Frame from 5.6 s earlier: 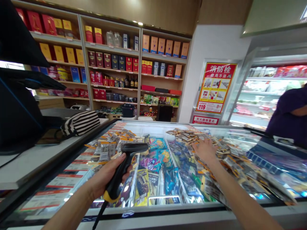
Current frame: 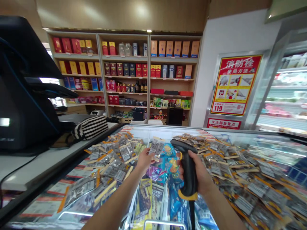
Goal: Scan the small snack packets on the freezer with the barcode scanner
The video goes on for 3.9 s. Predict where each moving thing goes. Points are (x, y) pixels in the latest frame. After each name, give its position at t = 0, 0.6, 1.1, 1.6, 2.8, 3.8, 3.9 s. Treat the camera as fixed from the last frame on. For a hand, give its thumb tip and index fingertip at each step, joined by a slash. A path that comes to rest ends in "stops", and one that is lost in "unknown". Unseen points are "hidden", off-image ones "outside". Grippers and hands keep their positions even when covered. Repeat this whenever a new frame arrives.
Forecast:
black and yellow barcode scanner: (188, 166) (174, 168) (172, 170) (170, 169) (137, 150) (125, 154) (124, 156)
small clear snack packet with orange edge: (156, 148) (135, 150) (133, 152) (133, 152) hidden hidden hidden
left hand: (154, 154)/(154, 151) (135, 156)/(133, 151) (127, 158)/(125, 146) (109, 172)/(108, 159) (136, 145)/(141, 152) (127, 146)/(136, 150) (126, 148)/(134, 152)
right hand: (189, 153)/(180, 158) (173, 154)/(167, 160) (171, 157)/(166, 160) (170, 157)/(166, 160) (173, 137)/(176, 136) (171, 160)/(173, 159) (170, 155)/(172, 154)

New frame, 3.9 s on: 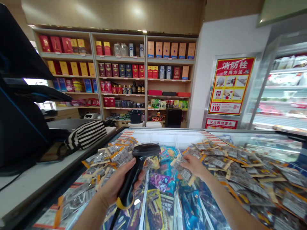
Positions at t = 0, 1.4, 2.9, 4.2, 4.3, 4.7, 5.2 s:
black and yellow barcode scanner: (134, 171) (110, 161) (132, 173) (91, 195) (81, 199) (76, 206) (103, 203)
small clear snack packet with orange edge: hidden hidden (177, 153) (158, 161) (153, 163) (149, 165) (149, 165)
left hand: (137, 160)/(146, 164) (118, 153)/(117, 162) (134, 161)/(142, 165) (98, 177)/(103, 192) (90, 180)/(95, 195) (87, 189)/(91, 198) (111, 187)/(113, 201)

